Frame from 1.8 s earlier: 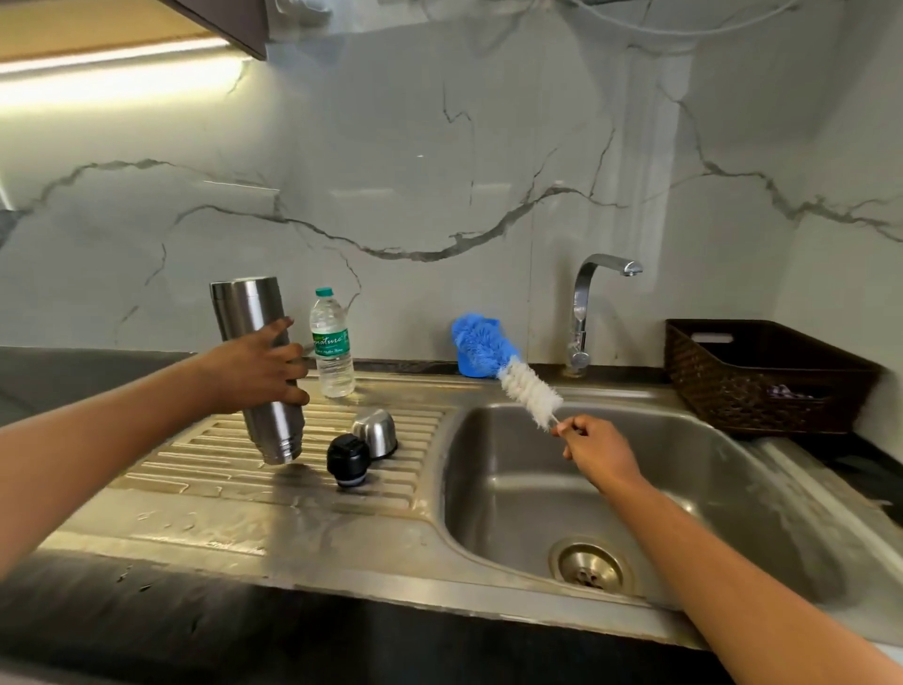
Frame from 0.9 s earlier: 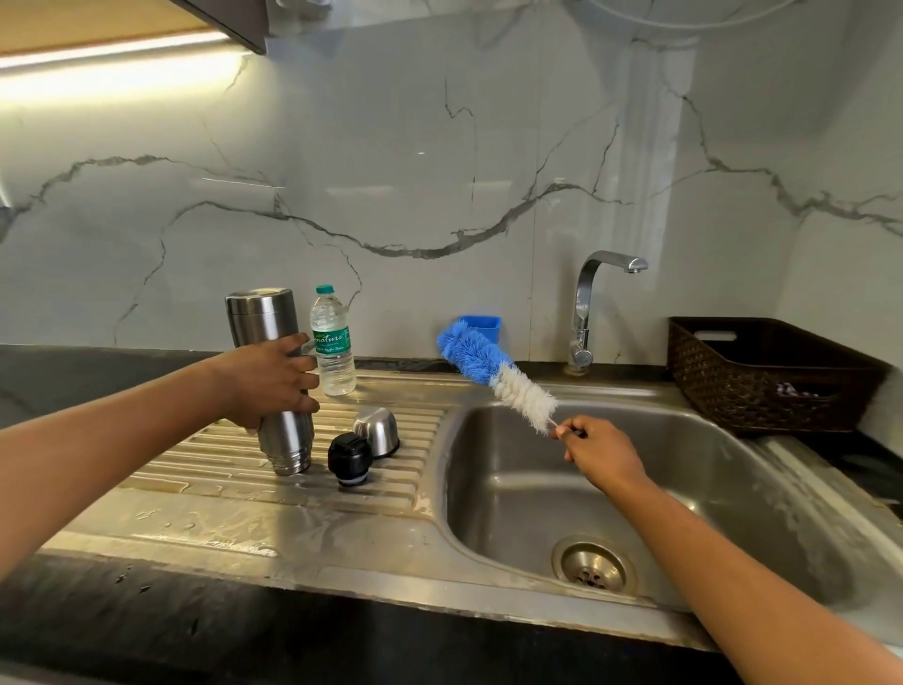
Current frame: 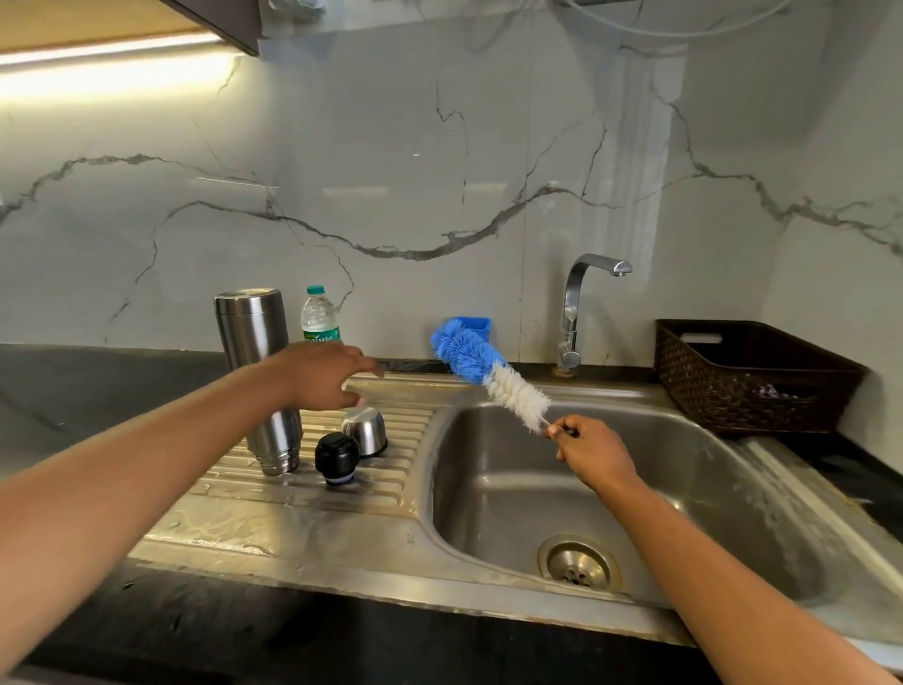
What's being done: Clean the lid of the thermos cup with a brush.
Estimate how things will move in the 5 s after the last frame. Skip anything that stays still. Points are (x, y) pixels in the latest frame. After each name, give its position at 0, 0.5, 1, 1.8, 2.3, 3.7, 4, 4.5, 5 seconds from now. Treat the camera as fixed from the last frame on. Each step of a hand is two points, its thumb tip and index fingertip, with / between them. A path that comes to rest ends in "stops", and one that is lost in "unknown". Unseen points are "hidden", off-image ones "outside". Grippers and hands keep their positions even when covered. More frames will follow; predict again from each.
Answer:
blue and white bottle brush: (514, 393) (524, 386) (556, 321) (487, 292) (505, 267) (558, 374) (561, 389) (562, 393) (555, 409)
small steel thermos cup: (365, 431) (399, 401) (429, 395) (434, 391) (433, 388) (456, 402) (454, 398) (455, 403) (448, 411)
left hand: (364, 400)/(384, 366) (407, 413)/(393, 375) (427, 391)/(429, 399) (424, 387)/(434, 393) (422, 385)/(432, 391) (449, 390)/(456, 398) (444, 390)/(456, 396) (456, 389)/(453, 400) (444, 397)/(447, 408)
right hand: (552, 426)/(544, 431) (559, 419)/(552, 424) (595, 359)/(589, 352) (518, 252)/(515, 251) (554, 242)/(550, 237) (640, 360)/(638, 347) (634, 378)/(639, 408) (638, 378)/(642, 400) (618, 388)/(633, 415)

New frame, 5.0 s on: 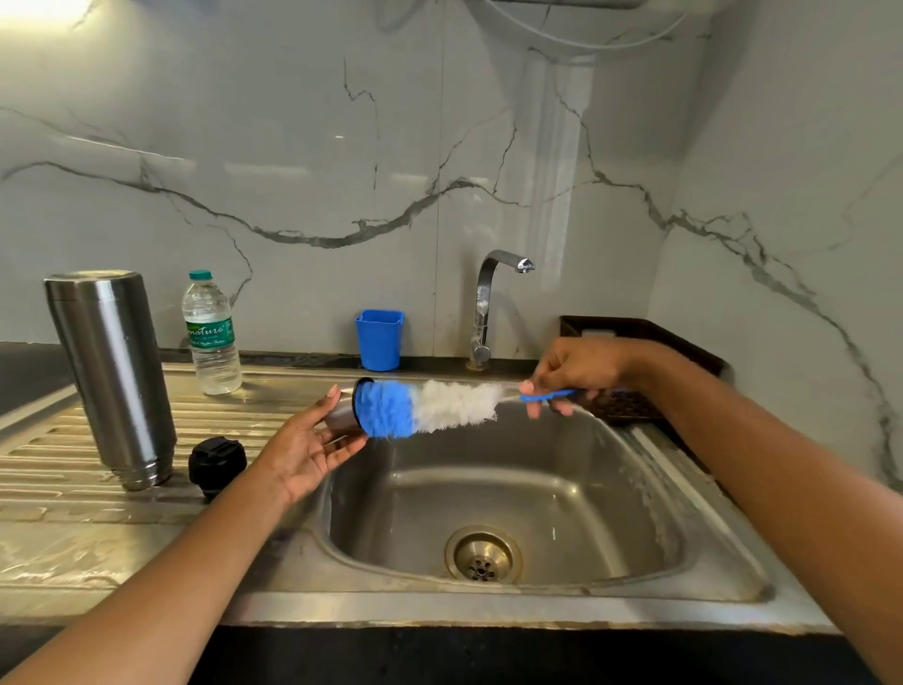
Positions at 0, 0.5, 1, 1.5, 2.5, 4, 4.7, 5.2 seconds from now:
blue and white bottle brush: (456, 404) (458, 399) (464, 406) (490, 400) (519, 391) (519, 397) (530, 397) (519, 396)
small steel thermos cup: (346, 410) (347, 403) (355, 405) (380, 427) (388, 421) (370, 400) (367, 395) (362, 395)
left hand: (342, 394)/(347, 405) (344, 394)/(352, 405) (354, 394)/(356, 408) (390, 443)/(395, 417) (405, 453)/(391, 411) (358, 386)/(390, 397) (364, 371)/(383, 386) (352, 377)/(379, 385)
right hand: (515, 382)/(529, 408) (517, 397)/(527, 419) (525, 402)/(531, 418) (547, 386)/(558, 380) (579, 360)/(577, 375) (563, 402)/(551, 394) (573, 400)/(564, 395) (558, 400)/(551, 393)

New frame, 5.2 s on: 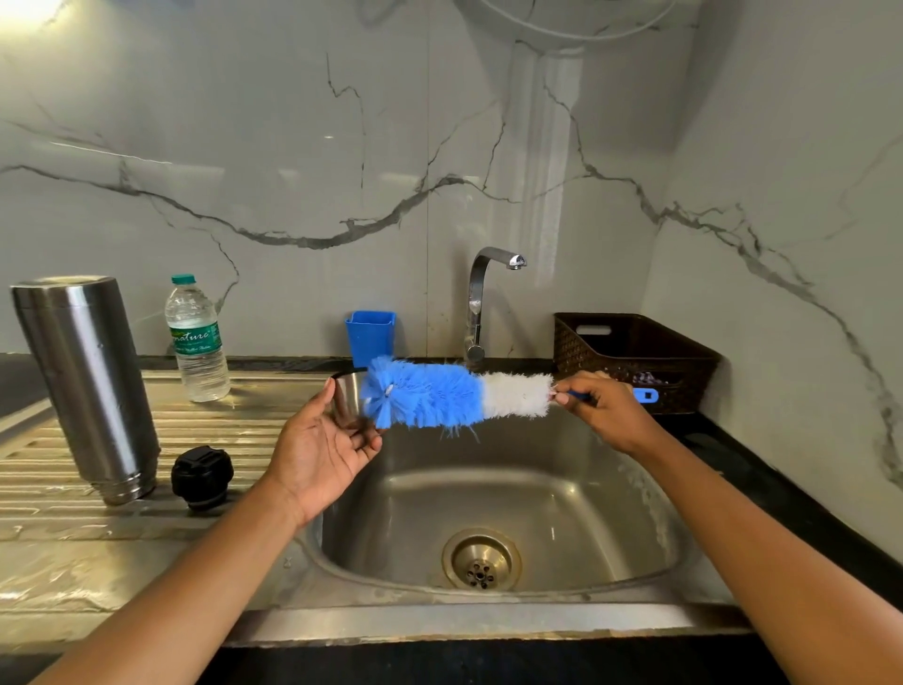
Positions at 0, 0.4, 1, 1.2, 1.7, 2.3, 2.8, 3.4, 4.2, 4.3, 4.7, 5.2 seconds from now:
right hand: (554, 399)/(546, 393) (552, 401)/(546, 396) (549, 401)/(539, 398) (548, 410)/(539, 404) (557, 397)/(547, 391) (550, 404)/(542, 406) (558, 405)/(551, 405) (540, 406)/(533, 410) (542, 407)/(536, 408) (558, 408)/(550, 406) (556, 411)/(546, 413) (542, 409)/(536, 411)

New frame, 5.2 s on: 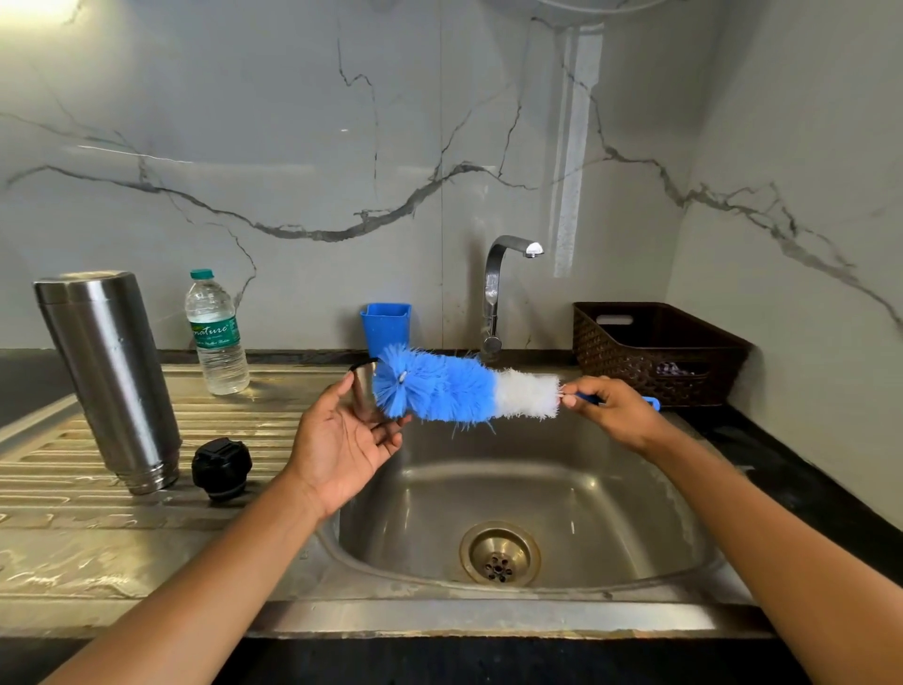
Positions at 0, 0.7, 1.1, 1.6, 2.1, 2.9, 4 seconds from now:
blue and white bottle brush: (525, 394) (541, 387) (526, 399) (517, 406) (509, 420) (502, 413) (508, 420)
left hand: (358, 376)/(395, 379) (361, 370)/(395, 375) (369, 364)/(386, 373) (368, 385)/(352, 362) (375, 398)/(362, 372) (363, 392)/(349, 373) (384, 406)/(370, 382)
right hand: (561, 401)/(554, 403) (577, 398)/(569, 399) (573, 399)/(565, 399) (573, 413)/(568, 428) (565, 427)/(565, 449) (557, 417)/(555, 438) (560, 422)/(559, 443)

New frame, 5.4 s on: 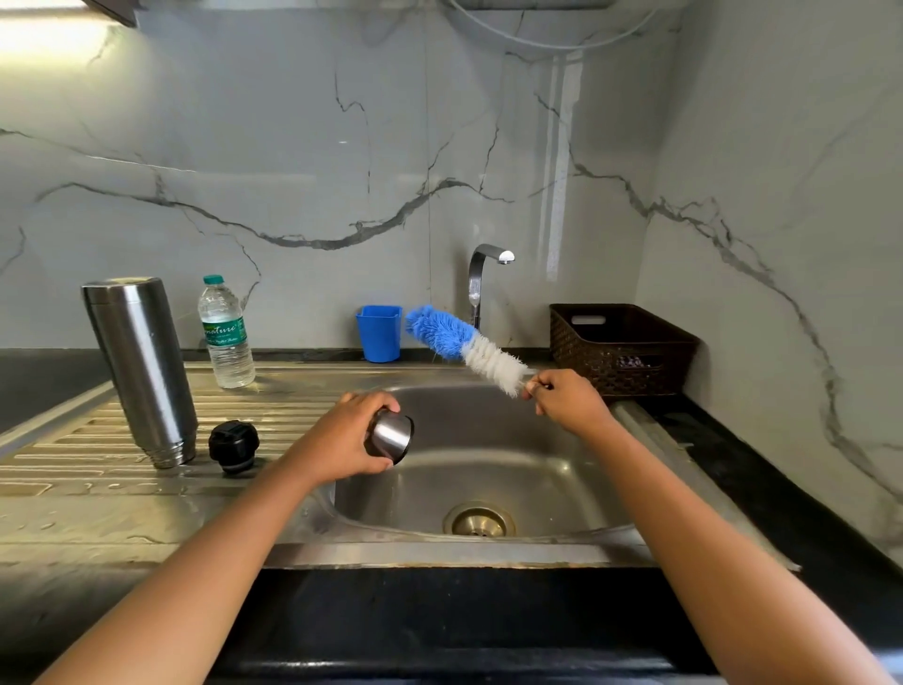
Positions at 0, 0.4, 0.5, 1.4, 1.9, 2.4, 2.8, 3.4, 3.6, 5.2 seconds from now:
steel thermos flask: (147, 371) (147, 371) (147, 371) (147, 371) (185, 362) (143, 361) stops
blue and white bottle brush: (492, 362) (455, 357) (434, 351) (405, 376) (418, 362) (413, 365) (407, 371) (408, 375) (410, 376) (396, 277)
small steel thermos cup: (391, 435) (370, 425) (339, 407) (154, 477) (146, 479) stops
black thermos stopper lid: (233, 445) (233, 445) (233, 445) (233, 445) (233, 445) (233, 445) (233, 445) (233, 445) (233, 445) (335, 378)
left hand: (394, 463)/(402, 404) (391, 437)/(383, 385) (358, 424)/(353, 362) (170, 497)/(126, 444) (216, 376)/(165, 365) (193, 370)/(130, 358) (188, 375)/(127, 369) (182, 370)/(87, 322) (255, 423)/(246, 375) (335, 378)/(339, 378)
right hand: (531, 384)/(523, 399) (489, 385)/(478, 400) (466, 382)/(454, 396) (433, 409)/(429, 418) (446, 402)/(436, 410) (442, 400)/(432, 411) (437, 406)/(427, 418) (437, 409)/(428, 421) (437, 410)/(428, 421) (424, 240)/(426, 234)

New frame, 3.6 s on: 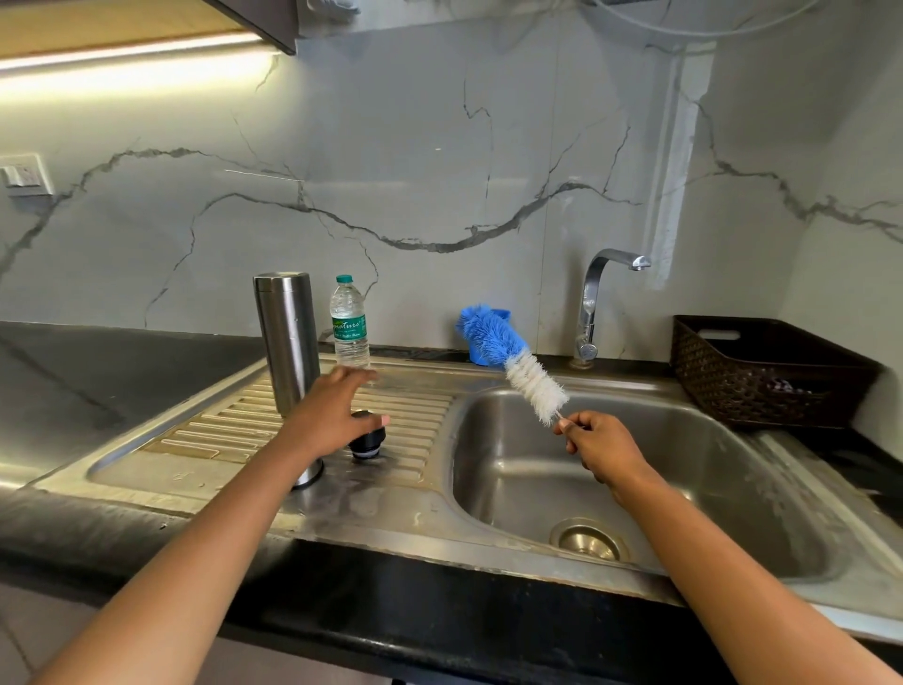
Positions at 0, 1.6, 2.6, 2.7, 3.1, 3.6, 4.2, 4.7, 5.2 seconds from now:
blue and white bottle brush: (535, 383) (515, 281) (595, 354) (600, 373) (604, 389) (598, 385) (596, 392) (604, 391) (594, 387)
black thermos stopper lid: (367, 436) (457, 378) (473, 376) (475, 377) (480, 379) (482, 376) (481, 381) (473, 365) (481, 367)
left hand: (389, 416)/(380, 370) (457, 379)/(459, 379) (469, 375)/(473, 379) (470, 375)/(475, 379) (474, 373)/(481, 379) (473, 366)/(482, 374) (476, 375)/(481, 376) (479, 379)/(459, 359) (492, 387)/(465, 356)
right hand: (563, 420)/(553, 431) (549, 245)/(550, 238) (654, 381)/(637, 369) (656, 399)/(637, 383) (659, 412)/(641, 394) (655, 412)/(639, 394) (653, 417)/(637, 392) (661, 416)/(642, 400) (651, 413)/(632, 409)

